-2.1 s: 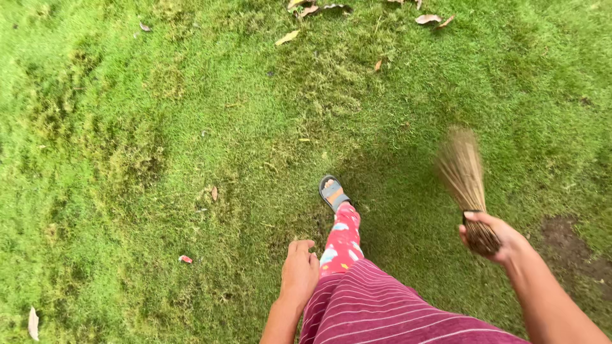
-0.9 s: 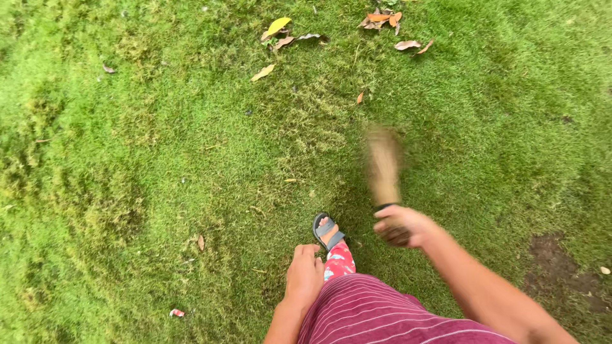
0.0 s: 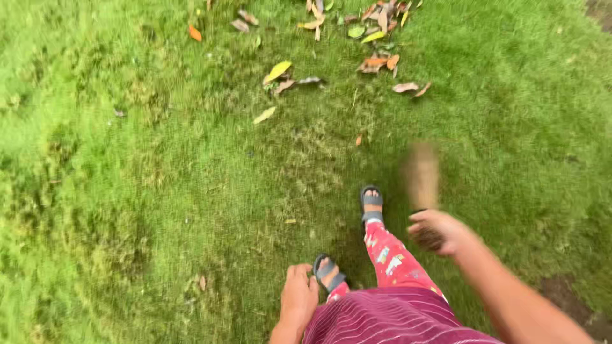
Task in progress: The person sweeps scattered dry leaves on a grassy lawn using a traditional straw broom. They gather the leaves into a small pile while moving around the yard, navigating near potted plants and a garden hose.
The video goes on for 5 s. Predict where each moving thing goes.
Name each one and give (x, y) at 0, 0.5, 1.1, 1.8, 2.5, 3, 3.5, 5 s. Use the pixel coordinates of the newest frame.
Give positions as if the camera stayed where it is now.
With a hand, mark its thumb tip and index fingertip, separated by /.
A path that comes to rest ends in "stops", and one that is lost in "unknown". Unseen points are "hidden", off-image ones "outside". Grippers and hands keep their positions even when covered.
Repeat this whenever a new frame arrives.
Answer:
straw broom: (424, 196) (370, 164) (377, 121) (504, 90) (469, 84) (447, 58) (467, 25) outside
left hand: (313, 277)/(309, 266) (333, 210)/(328, 201) (354, 184)/(348, 179) (370, 159)/(363, 155) (381, 141)/(374, 137) (379, 100)/(377, 96) (352, 36)/(347, 35) outside
right hand: (412, 216)/(414, 229) (422, 211)/(413, 209) (383, 154)/(383, 158) (498, 116)/(492, 123) (526, 127)/(509, 130) (437, 81)/(437, 92) (510, 44)/(500, 60) (456, 8)/(453, 23)

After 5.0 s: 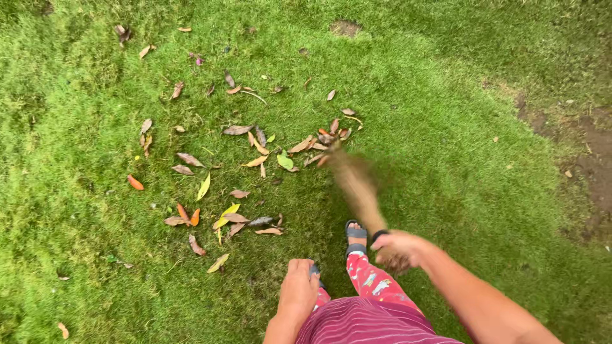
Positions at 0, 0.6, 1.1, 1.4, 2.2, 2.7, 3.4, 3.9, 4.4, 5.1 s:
straw broom: (367, 208) (436, 147) (332, 186) (394, 183) (304, 254) (225, 268) (200, 247) (317, 183) (245, 186) (279, 149)
left hand: (315, 273)/(311, 263) (327, 258)/(321, 249) (319, 254)/(313, 242) (290, 269)/(286, 259) (229, 300)/(228, 288) (224, 304)/(223, 293) (219, 311)/(218, 301) (213, 289)/(212, 279) (240, 232)/(238, 223) (267, 204)/(264, 197)
right hand: (377, 249)/(379, 254) (442, 170)/(444, 176) (394, 214)/(382, 215) (407, 217)/(409, 221) (318, 293)/(321, 289) (265, 299)/(267, 307) (234, 275)/(239, 280) (311, 215)/(317, 219) (302, 213)/(299, 213) (293, 180)/(296, 181)

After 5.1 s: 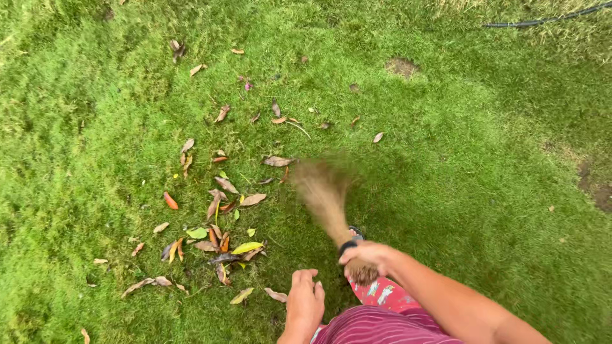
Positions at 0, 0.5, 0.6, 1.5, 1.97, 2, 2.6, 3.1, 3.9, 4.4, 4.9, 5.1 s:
straw broom: (333, 218) (436, 185) (457, 171) (449, 154) (358, 148) (350, 150) (444, 136) (396, 134) (293, 124) (326, 141) (265, 139) (309, 111)
left hand: (318, 285)/(315, 274) (321, 263)/(318, 252) (322, 263)/(319, 252) (321, 248)/(316, 241) (303, 224)/(298, 215) (303, 222)/(297, 214) (275, 208)/(272, 201) (285, 197)/(284, 189) (273, 199)/(272, 192) (254, 195)/(253, 188) (225, 183)/(228, 176) (225, 187)/(227, 181)
right hand: (346, 258)/(348, 257) (461, 234)/(459, 226) (460, 207)/(461, 212) (463, 194)/(462, 193) (382, 185)/(380, 183) (377, 188)/(374, 184) (431, 158)/(434, 164) (444, 184)/(436, 168) (333, 152)/(333, 158) (314, 173)/(318, 186) (301, 172)/(303, 172) (305, 147)/(312, 149)

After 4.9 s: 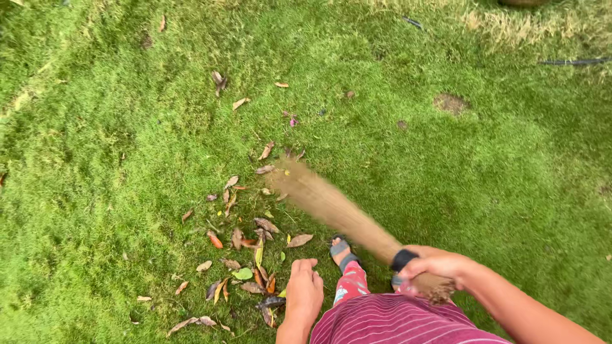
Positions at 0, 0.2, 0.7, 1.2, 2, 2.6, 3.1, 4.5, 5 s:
straw broom: (354, 225) (393, 187) (303, 218) (310, 237) (362, 148) (380, 116) (295, 125) (305, 102) (250, 106)
left hand: (314, 273)/(314, 262) (312, 276)/(311, 265) (309, 274)/(307, 264) (301, 271)/(300, 261) (306, 234)/(302, 226) (309, 193)/(305, 186) (315, 166)/(311, 161) (278, 154)/(274, 150) (252, 136)/(251, 133)
right hand: (403, 272)/(397, 264) (391, 229)/(394, 227) (357, 252)/(353, 252) (332, 266)/(334, 272) (345, 175)/(346, 184) (405, 148)/(402, 147) (346, 136)/(338, 144) (315, 132)/(315, 134) (300, 106)/(299, 121)

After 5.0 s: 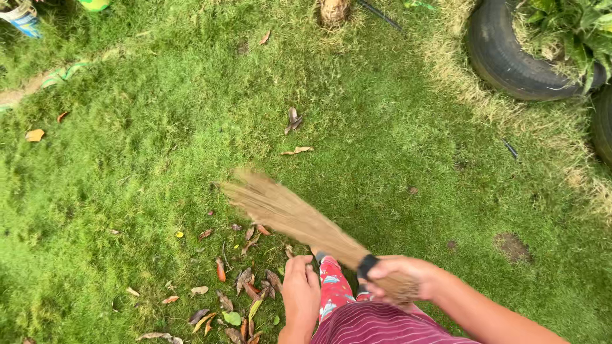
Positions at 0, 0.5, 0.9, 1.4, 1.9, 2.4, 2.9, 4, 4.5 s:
straw broom: (320, 235) (387, 173) (271, 195) (379, 116) (273, 141) (379, 67) (285, 107) (197, 83) (194, 93)
left hand: (308, 267)/(309, 260) (282, 266)/(282, 257) (262, 236)/(263, 229) (264, 237)/(264, 230) (275, 184)/(275, 178) (276, 168)/(274, 163) (273, 147)/(270, 142) (177, 119)/(177, 116) (174, 126)/(175, 123)
right hand: (374, 274)/(364, 278) (363, 193)/(365, 200) (318, 223)/(314, 224) (370, 137)/(373, 144) (321, 160)/(320, 166) (369, 87)/(372, 95) (336, 110)/(331, 118) (234, 84)/(241, 97) (200, 103)/(207, 108)

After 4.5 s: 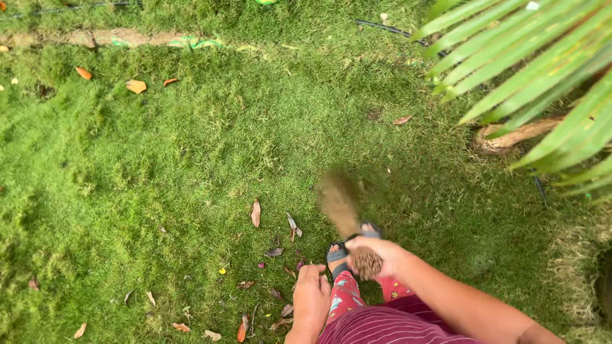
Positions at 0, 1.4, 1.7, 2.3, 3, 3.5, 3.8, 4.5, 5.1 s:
straw broom: (347, 222) (421, 125) (459, 107) (301, 122) (279, 116) (287, 75) (340, 49) (360, 21) (304, 35)
left hand: (323, 278)/(323, 269) (328, 198)/(324, 192) (324, 200)/(320, 194) (278, 147)/(277, 140) (260, 150)/(259, 145) (240, 140)/(240, 135) (249, 139)/(250, 133) (261, 92)/(262, 88) (296, 58)/(296, 55)
right hand: (350, 243)/(351, 246) (462, 155)/(462, 158) (440, 130)/(438, 135) (337, 141)/(334, 149) (280, 138)/(283, 145) (311, 100)/(309, 107) (320, 76)/(320, 84) (375, 42)/(378, 52) (332, 50)/(332, 62)

